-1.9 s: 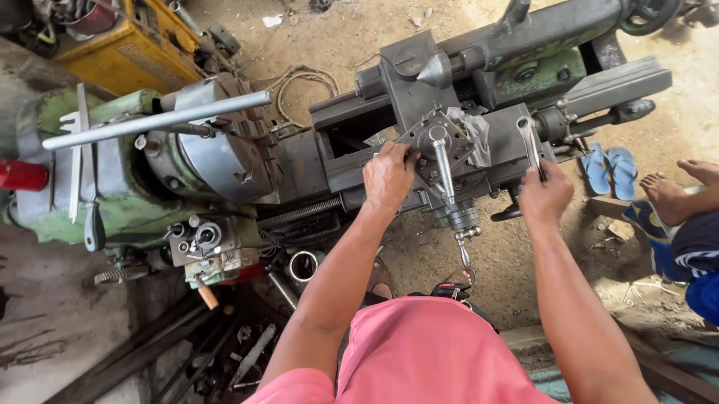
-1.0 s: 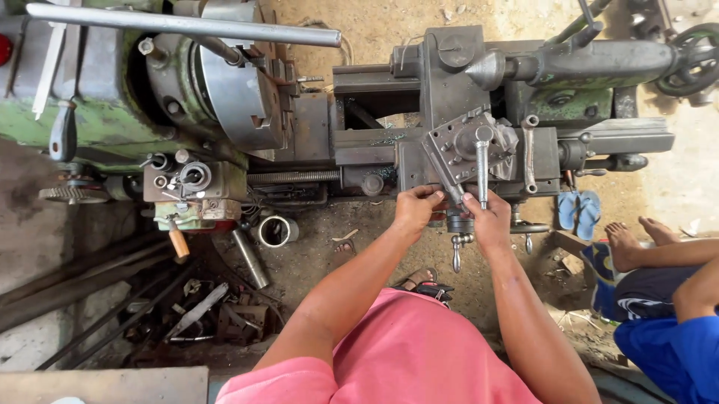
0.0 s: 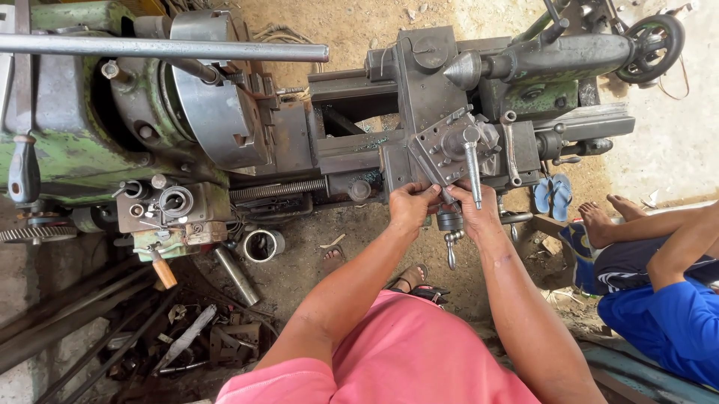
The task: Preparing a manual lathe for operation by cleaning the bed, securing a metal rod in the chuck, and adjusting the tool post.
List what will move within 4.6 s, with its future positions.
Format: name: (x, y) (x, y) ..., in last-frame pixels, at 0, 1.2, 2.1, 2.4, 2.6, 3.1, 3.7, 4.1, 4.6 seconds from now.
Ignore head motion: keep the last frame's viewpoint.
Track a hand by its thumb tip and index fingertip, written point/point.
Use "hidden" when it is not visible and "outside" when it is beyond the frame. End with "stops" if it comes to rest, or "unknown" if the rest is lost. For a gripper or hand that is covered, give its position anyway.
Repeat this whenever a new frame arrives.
silver ring wrench: (510, 148) (510, 148) (510, 148) (510, 148) (510, 148) (510, 148) (553, 140) (437, 170) (424, 244)
cylindrical steel tool holder with cutting bit: (431, 174) (424, 190) (354, 199) (307, 212) (286, 222) (275, 237) (285, 239) (281, 241) (271, 257)
left hand: (441, 185)/(431, 186) (434, 195)/(425, 195) (365, 199)/(355, 204) (316, 213)/(310, 216) (292, 222)/(290, 226) (278, 238)/(273, 243) (288, 239)/(288, 239) (285, 243)/(283, 248) (273, 256)/(273, 259)
right hand: (440, 187)/(446, 180) (425, 198)/(431, 191) (371, 208)/(380, 204) (349, 225)/(362, 236) (372, 222)/(372, 227) (515, 137)/(521, 142) (553, 157)/(557, 163) (489, 163)/(461, 148) (481, 241)/(418, 236)

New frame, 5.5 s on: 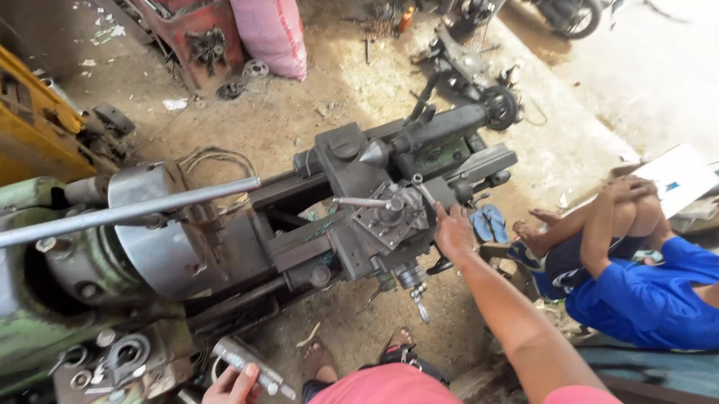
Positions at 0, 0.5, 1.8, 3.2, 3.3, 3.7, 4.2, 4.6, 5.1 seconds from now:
cylindrical steel tool holder with cutting bit: (254, 367) (249, 359) (260, 364) (284, 340) (297, 330) (350, 301) (411, 286) (411, 276) (409, 258)
left hand: (260, 363)/(262, 368) (251, 358)/(250, 363) (265, 362)/(266, 364) (291, 339)/(291, 338) (306, 326)/(303, 330) (352, 303)/(350, 303) (425, 288)/(415, 290) (434, 277)/(419, 279) (424, 256)/(409, 259)
right hand: (446, 221)/(443, 209) (366, 242)/(424, 214) (383, 242)/(423, 188) (538, 188)/(522, 172) (489, 196)/(485, 175) (422, 274)/(419, 271) (409, 297)/(411, 287) (405, 286)/(408, 275) (404, 261)/(407, 253)

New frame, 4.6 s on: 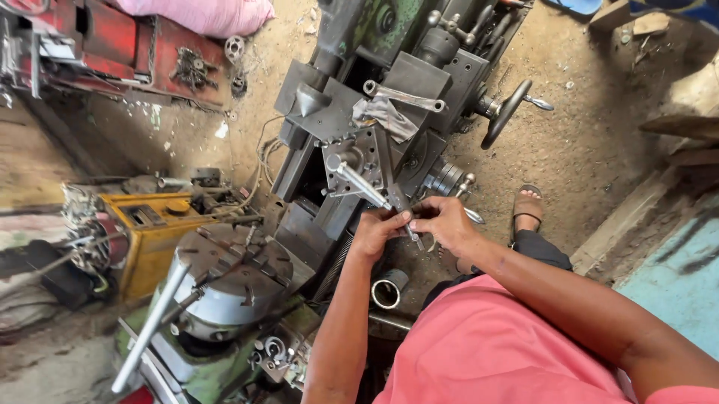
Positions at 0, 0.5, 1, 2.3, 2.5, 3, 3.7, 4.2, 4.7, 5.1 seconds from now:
cylindrical steel tool holder with cutting bit: (404, 217) (390, 201) (386, 194) (382, 190) (383, 191) (383, 193) (381, 193) (384, 196) stops
left hand: (419, 211)/(410, 217) (404, 189)/(395, 199) (404, 196)/(391, 195) (405, 196)/(386, 198) (407, 197)/(390, 197) (405, 196)/(384, 198) (401, 196)/(386, 201) (372, 209)/(358, 201) (389, 161)/(375, 167) (385, 165)/(368, 164)
right hand: (407, 226)/(411, 209) (394, 202)/(398, 187) (402, 195)/(396, 182) (398, 171)/(389, 153) (391, 166)/(382, 156) (392, 169)/(384, 162) (396, 168)/(385, 159) (398, 174)/(387, 150) stops

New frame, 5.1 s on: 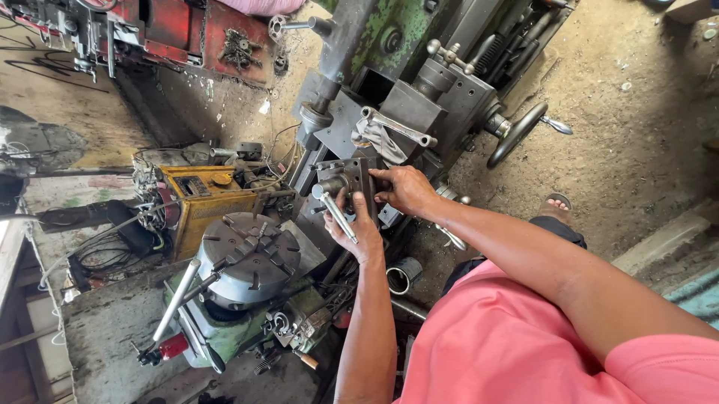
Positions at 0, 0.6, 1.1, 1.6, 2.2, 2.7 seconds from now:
silver ring wrench: (399, 128) (387, 127) (394, 112) (371, 164) (305, 159) (361, 176)
cylindrical steel tool holder with cutting bit: (372, 208) (364, 218) (362, 216) (359, 225) (366, 222) (366, 222)
left hand: (356, 194)/(342, 191) (352, 209)/(346, 207) (347, 204)/(345, 223) (349, 231)/(332, 234) (374, 318)/(360, 314) (358, 314)/(352, 307)
right hand: (375, 198)/(369, 173) (409, 137)/(406, 131) (409, 125)/(409, 121) (361, 159)/(378, 171) (338, 208)/(342, 175) (346, 194)/(380, 179)

